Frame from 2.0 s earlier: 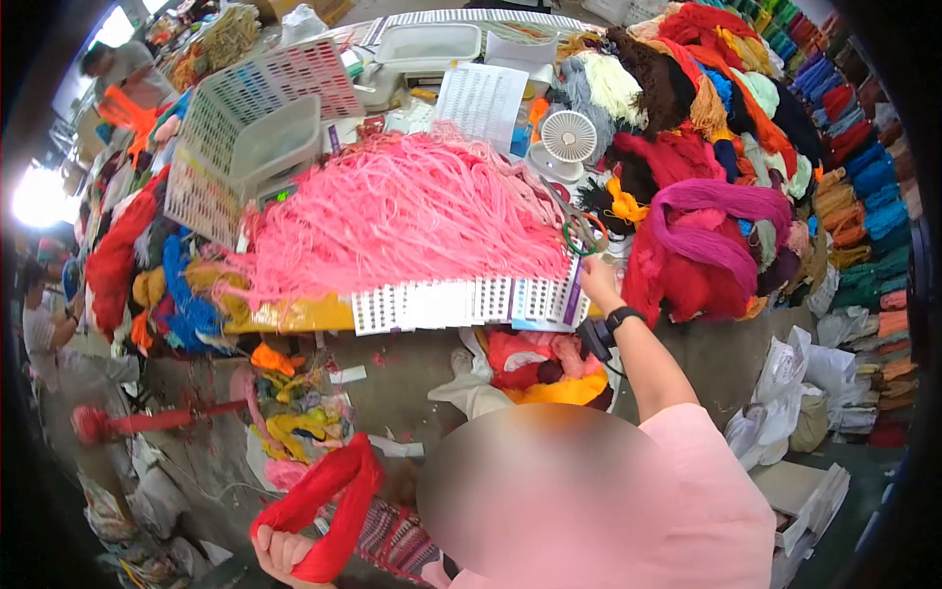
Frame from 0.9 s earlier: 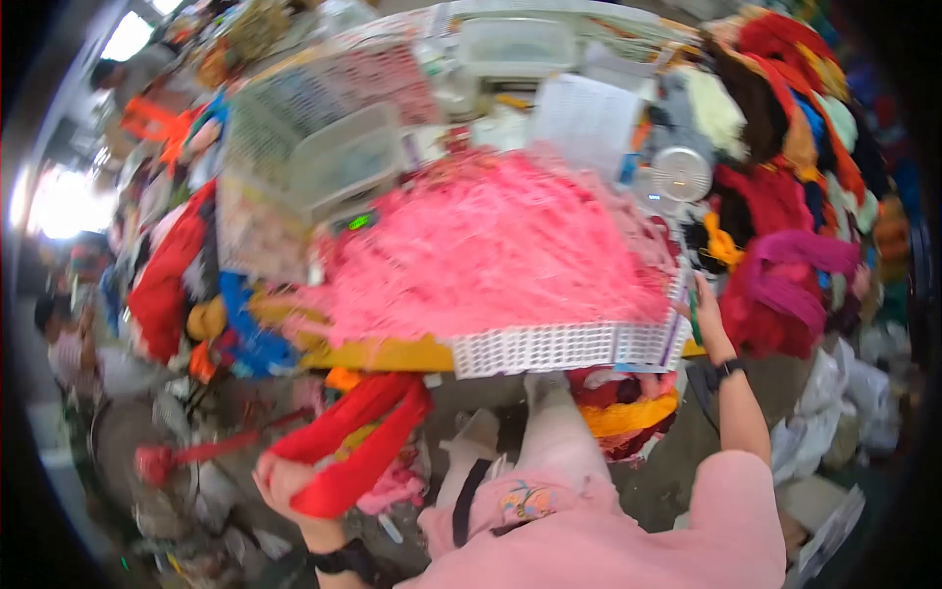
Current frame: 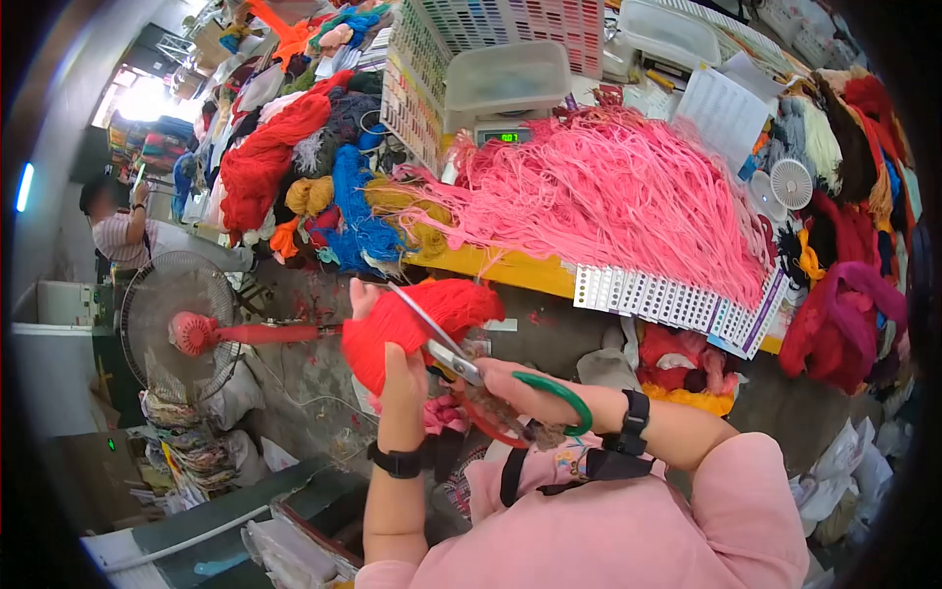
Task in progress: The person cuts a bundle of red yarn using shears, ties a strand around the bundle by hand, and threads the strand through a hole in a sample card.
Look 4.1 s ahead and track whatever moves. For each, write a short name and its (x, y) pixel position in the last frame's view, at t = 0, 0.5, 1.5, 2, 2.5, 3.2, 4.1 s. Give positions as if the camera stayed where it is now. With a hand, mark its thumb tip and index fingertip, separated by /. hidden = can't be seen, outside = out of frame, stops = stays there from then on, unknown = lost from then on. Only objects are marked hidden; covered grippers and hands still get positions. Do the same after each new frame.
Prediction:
red yarn bundle: (412, 324) (412, 352) (424, 354) (422, 357) (424, 349) (417, 323) (432, 334)
shears with green and red handles: (483, 380) (462, 399) (445, 395) (463, 398) (455, 385) (503, 394) (513, 339)
left hand: (380, 347)/(360, 288) (359, 336)/(398, 307) (388, 342)/(429, 321) (396, 340)/(430, 329) (404, 332)/(434, 325) (411, 310)/(413, 283) (387, 318)/(430, 293)
right hand: (483, 376)/(475, 396) (470, 399)/(478, 414) (446, 396)/(455, 415) (464, 397)/(473, 419) (446, 377)/(446, 400) (485, 387)/(470, 417) (497, 340)/(491, 352)

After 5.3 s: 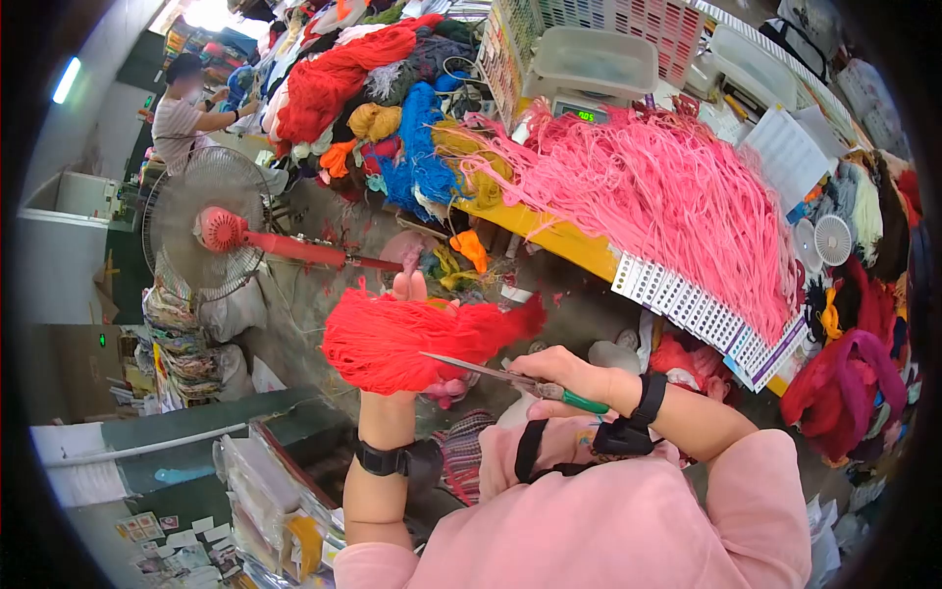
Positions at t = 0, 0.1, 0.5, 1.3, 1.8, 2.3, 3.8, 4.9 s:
red yarn bundle: (405, 342) (408, 348) (318, 455) (410, 374) (408, 343) (441, 357) (503, 352) (590, 273)
shears with green and red handles: (530, 384) (529, 379) (511, 268) (437, 350) (518, 381) (540, 386) (608, 355) (672, 334)
left hand: (368, 316)/(378, 285) (388, 322)/(385, 290) (259, 421)/(246, 401) (364, 351)/(397, 328) (360, 321)/(402, 290) (389, 329)/(439, 299) (446, 325)/(493, 283) (459, 186)/(490, 103)
right hand: (529, 423)/(513, 377) (530, 418)/(514, 376) (508, 292)/(497, 284) (428, 394)/(417, 356) (517, 424)/(516, 390) (532, 421)/(537, 395) (614, 395)/(583, 359) (668, 357)/(656, 322)

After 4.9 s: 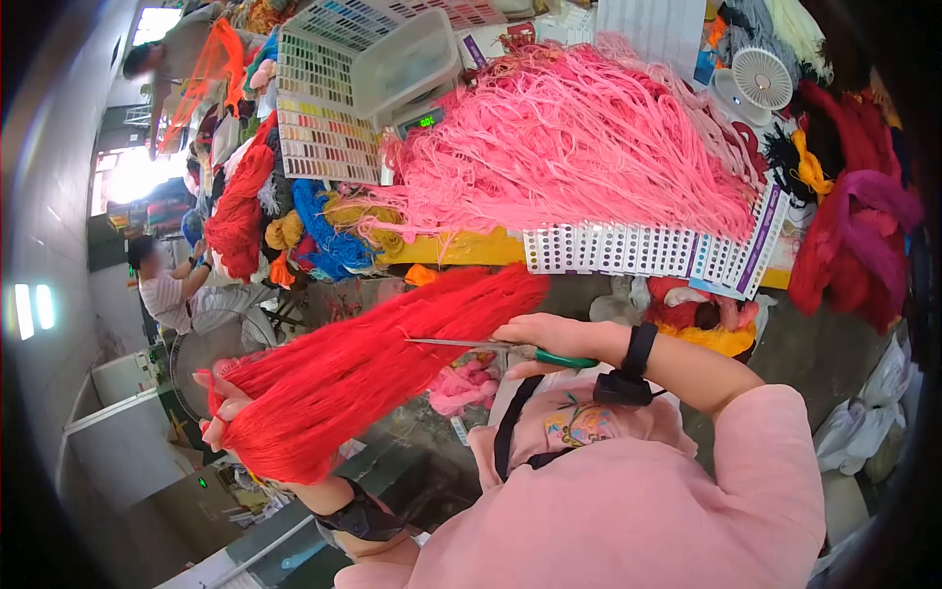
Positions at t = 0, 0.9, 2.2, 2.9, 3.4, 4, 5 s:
red yarn bundle: (353, 375) (460, 326) (314, 400) (289, 393) (291, 436) (279, 430) (253, 390)
shears with green and red handles: (518, 349) (703, 222) hidden hidden hidden hidden hidden
left hand: (220, 417)/(205, 371) (303, 382)/(304, 338) (261, 405)/(278, 349) (263, 384)/(266, 374) (252, 415)/(253, 406) (256, 423)/(269, 381) (182, 389)/(183, 393)
right hand: (514, 378)/(497, 344) (676, 230)/(669, 223) (367, 432)/(358, 413) (348, 432)/(346, 426) (368, 395)/(375, 386) (295, 475)/(287, 437) (342, 387)/(336, 380)

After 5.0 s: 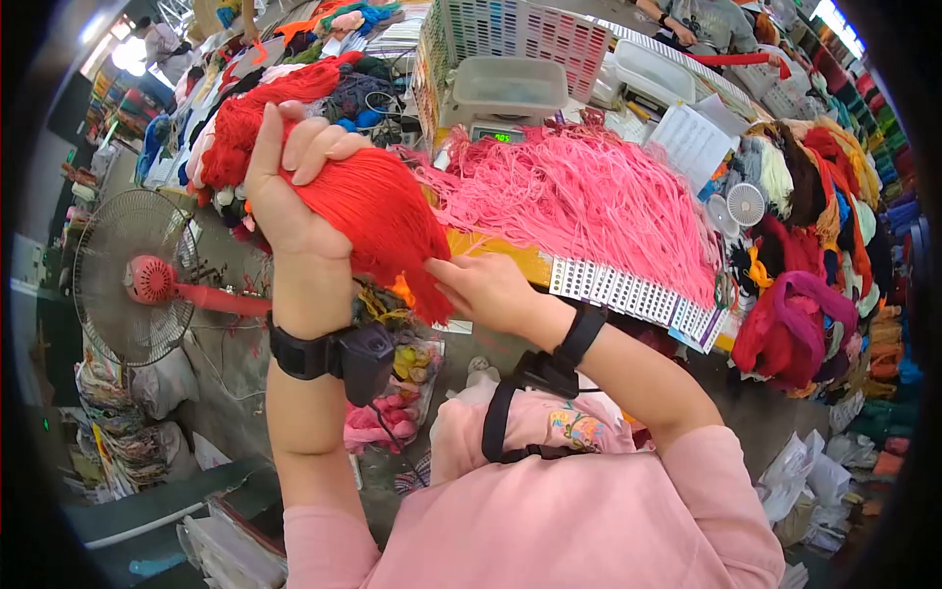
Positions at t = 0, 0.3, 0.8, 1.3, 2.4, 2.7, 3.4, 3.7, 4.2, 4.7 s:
red yarn bundle: (368, 214) (342, 241) (430, 300) (473, 303) (506, 306) (506, 307) (527, 313) (530, 318) (533, 320) (538, 327)
left hand: (267, 113)/(280, 112) (220, 154)/(247, 140) (446, 301)/(480, 281) (463, 296)/(518, 284) (529, 301)/(547, 301) (537, 310)/(551, 307) (547, 313)/(568, 315) (553, 320)/(571, 316) stops
right hand: (457, 289)/(454, 276) (566, 348)/(573, 343) (513, 317)/(509, 306) (522, 310)/(515, 313) (557, 318)/(551, 315) (555, 323)/(548, 321) (588, 326)/(577, 325) (588, 339)/(578, 333) (596, 326)/(579, 325) (576, 335)/(565, 326)

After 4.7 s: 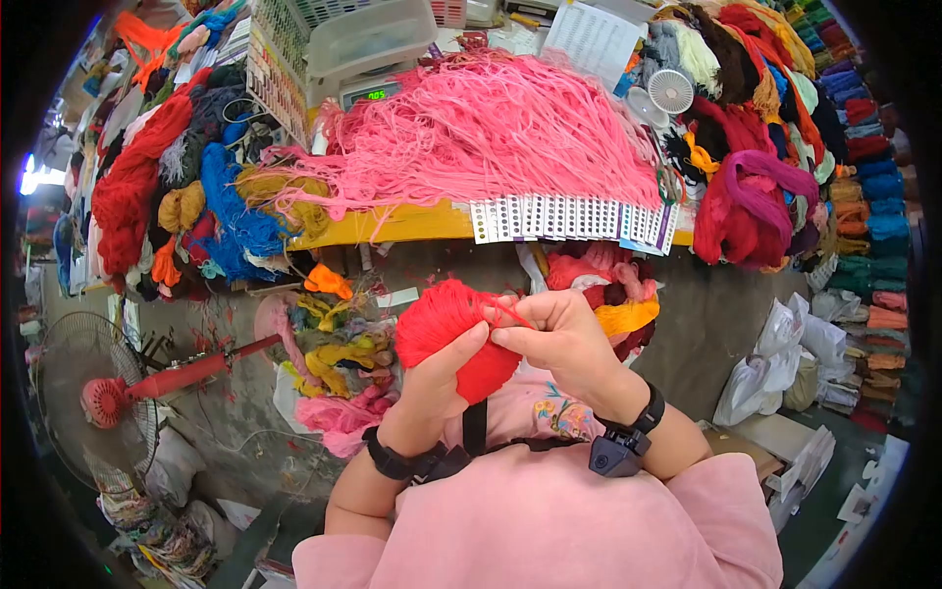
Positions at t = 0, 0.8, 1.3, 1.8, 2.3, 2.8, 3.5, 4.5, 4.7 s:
red yarn bundle: (453, 336) (458, 328) (461, 336) (451, 331) (417, 319) (372, 260) (369, 192) (448, 218) (440, 206)
thin red yarn strand: hidden hidden hidden hidden hidden (556, 195) (606, 153) (569, 196) (567, 196)
left hand: (473, 323)/(495, 300) (487, 326)/(504, 310) (470, 323)/(497, 298) (463, 318)/(484, 290) (436, 303)/(459, 307) (310, 247)/(308, 254) (398, 180)/(406, 181) (476, 224)/(476, 230) (463, 207)/(464, 211)
right hand: (502, 335)/(486, 325) (528, 329)/(518, 322) (512, 327)/(492, 309) (497, 324)/(483, 317) (503, 317)/(498, 312) (668, 156)/(662, 169) (548, 182)/(547, 182) (488, 221)/(486, 202) (488, 224)/(486, 205)

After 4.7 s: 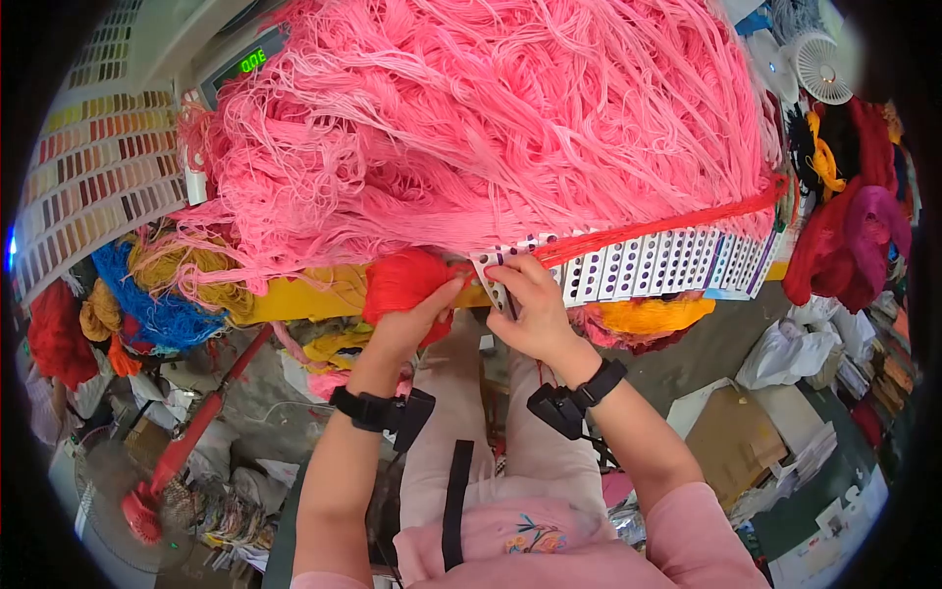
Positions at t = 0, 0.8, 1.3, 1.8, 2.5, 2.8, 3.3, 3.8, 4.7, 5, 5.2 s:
red yarn bundle: (408, 286) (360, 323) (189, 400) (233, 562) outside outside outside outside outside stops
thin red yarn strand: (648, 231) (526, 254) (307, 239) (247, 268) stops
white sample card with holes: (603, 271) (610, 271) (611, 276) (594, 317) stops
left hand: (452, 283)/(454, 285) (345, 298)/(352, 308) (136, 383)/(156, 359) (201, 557)/(238, 546) outside outside outside outside outside outside outside
right hand: (499, 311)/(497, 273) (479, 292)/(488, 260) (474, 304)/(482, 263) (263, 577)/(269, 573) outside outside outside outside outside outside outside

